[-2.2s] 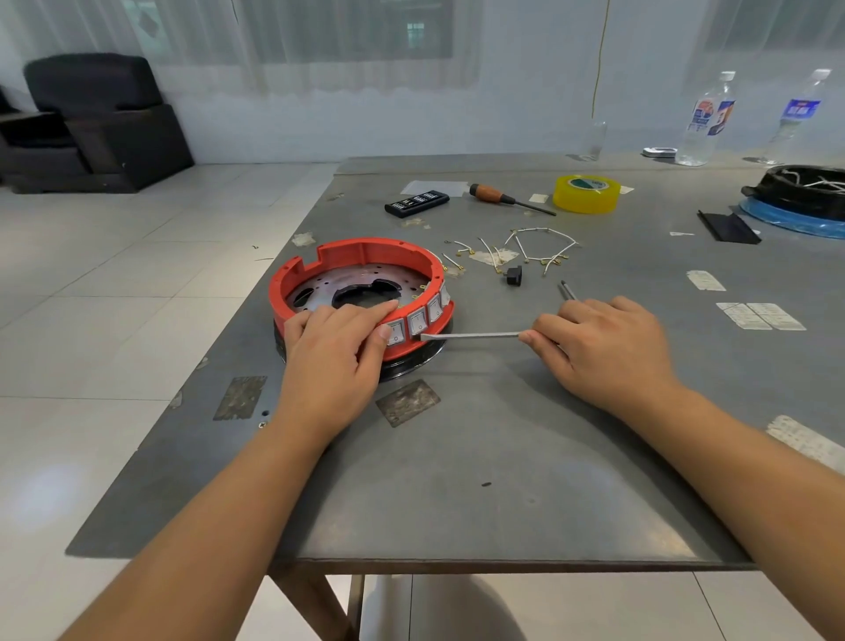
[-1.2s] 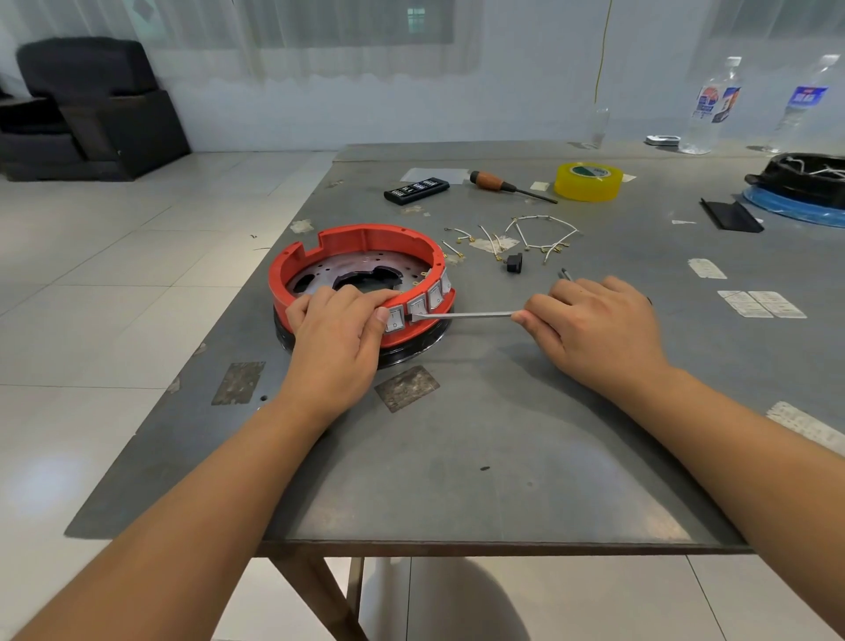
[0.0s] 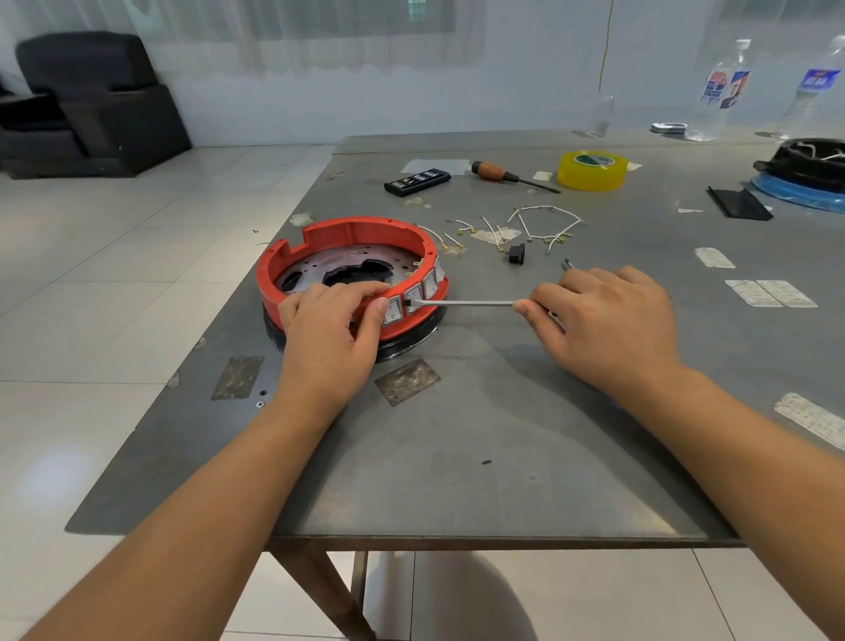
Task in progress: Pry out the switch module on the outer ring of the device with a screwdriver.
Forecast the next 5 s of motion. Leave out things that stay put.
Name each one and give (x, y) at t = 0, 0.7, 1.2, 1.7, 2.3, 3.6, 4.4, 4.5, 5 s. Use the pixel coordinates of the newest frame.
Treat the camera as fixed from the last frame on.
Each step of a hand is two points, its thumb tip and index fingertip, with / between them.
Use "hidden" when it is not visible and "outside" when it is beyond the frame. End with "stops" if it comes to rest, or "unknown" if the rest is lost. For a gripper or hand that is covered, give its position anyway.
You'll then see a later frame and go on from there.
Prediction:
teal-handled screwdriver: (526, 304) (519, 294) (503, 275) (485, 273) (527, 290) (513, 291) (478, 283) (479, 284) (522, 296)
left hand: (376, 297)/(384, 283) (370, 298)/(387, 285) (365, 293)/(389, 287) (375, 299)/(395, 289) (378, 303)/(391, 298) (387, 305)/(400, 299) stops
right hand: (527, 291)/(554, 305) (517, 284)/(536, 296) (502, 269)/(513, 278) (482, 267)/(490, 274) (525, 278)/(546, 287) (506, 284)/(520, 290) (470, 276)/(486, 284) (475, 277)/(493, 286) (514, 289)/(529, 297)

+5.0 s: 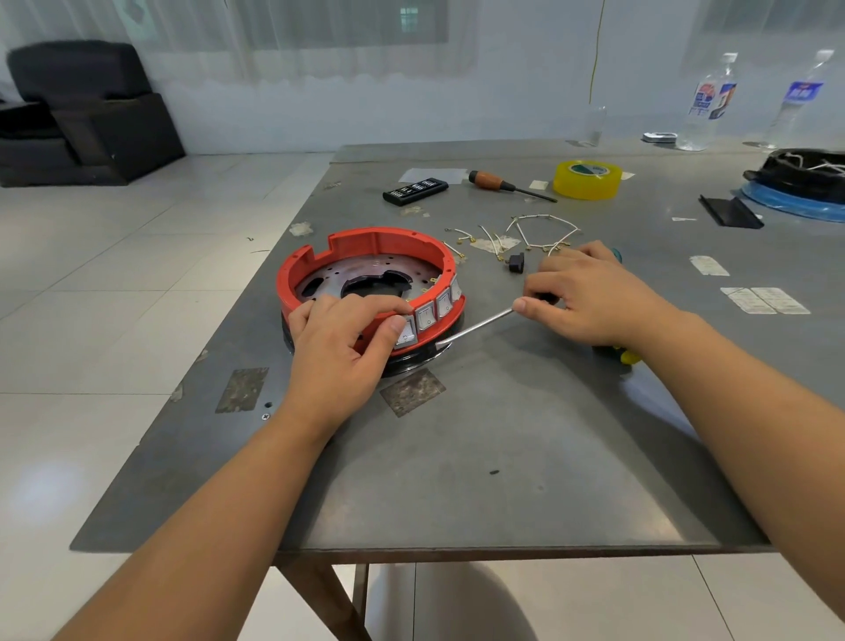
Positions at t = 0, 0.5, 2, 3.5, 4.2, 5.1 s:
round red and black device: (370, 293) (370, 294) (365, 295) (367, 289) (366, 291) (337, 294)
teal-handled screwdriver: (526, 305) (484, 352) (481, 352) (481, 352) (481, 352) (497, 331)
gray square switch module: (405, 332) (405, 332) (449, 302) (498, 268) stops
left hand: (394, 316)/(408, 307) (393, 315)/(406, 305) (367, 304)/(390, 305) (396, 319)/(390, 305) (398, 316)/(402, 294) (374, 310)/(374, 297)
right hand: (517, 298)/(530, 306) (468, 347)/(492, 341) (443, 312)/(438, 281) (486, 268)/(491, 253) (482, 308)/(487, 306) (495, 328)/(488, 334)

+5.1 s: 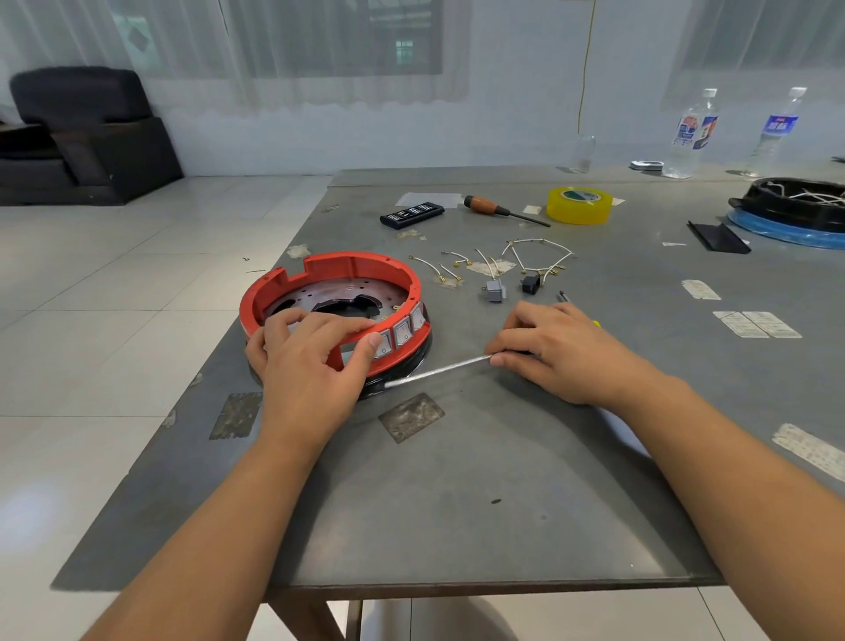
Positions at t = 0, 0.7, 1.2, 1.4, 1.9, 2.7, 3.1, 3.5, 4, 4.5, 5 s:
teal-handled screwdriver: (496, 355) (508, 336) (503, 326) (494, 312) (476, 299) (503, 323) (506, 335) (498, 325) (475, 307) (459, 303) (495, 315)
left hand: (373, 334)/(372, 320) (356, 325)/(368, 314) (352, 326)/(370, 314) (352, 326)/(369, 314) (377, 332)/(376, 313) stops
right hand: (494, 353)/(487, 358) (508, 333)/(513, 340) (499, 322)/(500, 325) (490, 307)/(494, 313) (473, 296)/(484, 303) (501, 315)/(519, 325) (501, 329)/(517, 337) (491, 319)/(504, 327) (472, 304)/(482, 308) (455, 301)/(462, 301) (491, 312)/(504, 315)

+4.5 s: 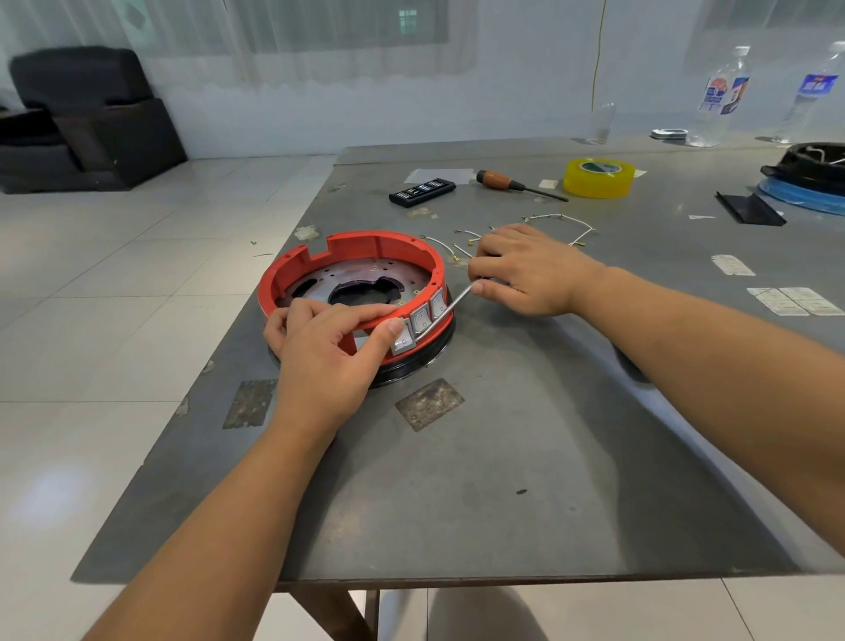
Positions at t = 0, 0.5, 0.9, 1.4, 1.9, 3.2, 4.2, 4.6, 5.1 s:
teal-handled screwdriver: (477, 283) (515, 296) (498, 353) (476, 361) (468, 353) (468, 353) (468, 353) (472, 351) (479, 349)
gray square switch module: (401, 337) (401, 337) (401, 337) (401, 337) (407, 339) (477, 243) (481, 269) stops
left hand: (395, 317)/(392, 299) (399, 317)/(393, 297) (399, 316)/(393, 297) (398, 319)/(393, 298) (401, 323)/(394, 298) (356, 297)/(390, 303) (399, 320)/(391, 302) (398, 324)/(390, 307) (423, 292)/(401, 282)
right hand: (473, 282)/(479, 281) (512, 292)/(524, 295) (489, 355)/(509, 343) (456, 368)/(480, 354) (398, 360)/(402, 315) (471, 258)/(475, 234) (470, 275)/(469, 256) (464, 357)/(468, 338) (466, 350)/(476, 340)

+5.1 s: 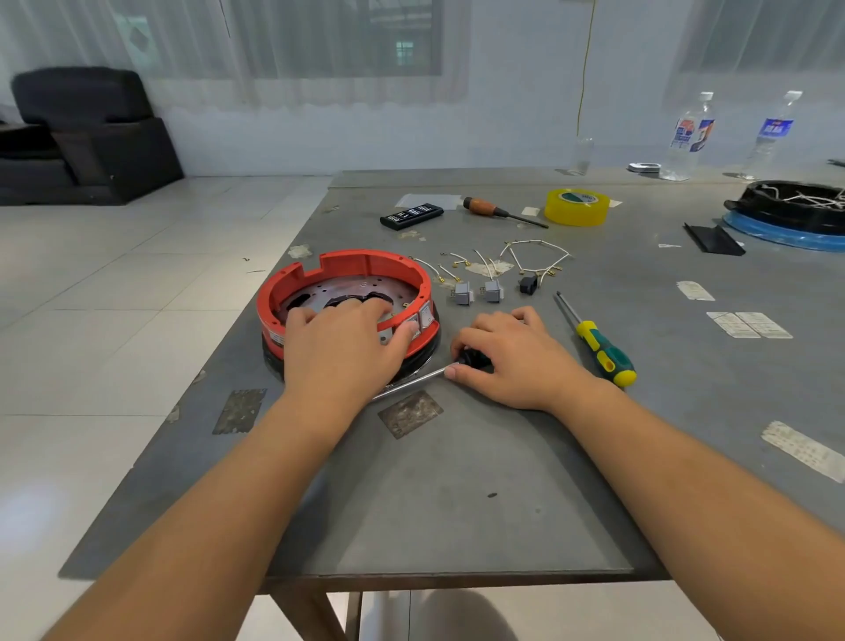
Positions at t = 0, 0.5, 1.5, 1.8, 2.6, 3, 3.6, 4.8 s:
teal-handled screwdriver: (457, 365) (469, 360) (499, 326) (500, 331) (488, 302) (471, 302) (498, 314) (483, 307)
left hand: (406, 311)/(387, 301) (388, 310)/(387, 300) (365, 310)/(368, 296) (350, 311)/(368, 296) (371, 317)/(375, 310) stops
right hand: (446, 365)/(455, 356) (452, 362)/(486, 357) (481, 327)/(531, 338) (479, 335)/(528, 344) (473, 304)/(503, 304) (476, 293)/(485, 301) (476, 319)/(513, 308) (459, 314)/(500, 309)

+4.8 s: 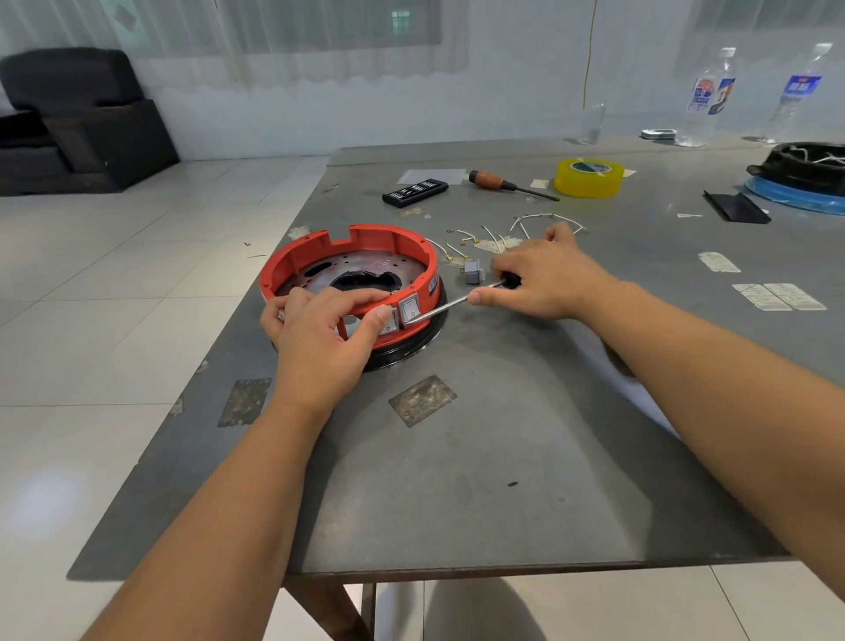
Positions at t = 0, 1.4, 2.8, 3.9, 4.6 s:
teal-handled screwdriver: (496, 284) (507, 319) (466, 358) stops
gray square switch module: (388, 321) (388, 321) (392, 329) (529, 274) (529, 273)
right hand: (471, 292)/(514, 286) (482, 331)/(529, 315) (394, 337)/(388, 300) (526, 280)/(528, 265) (485, 286)/(493, 279)

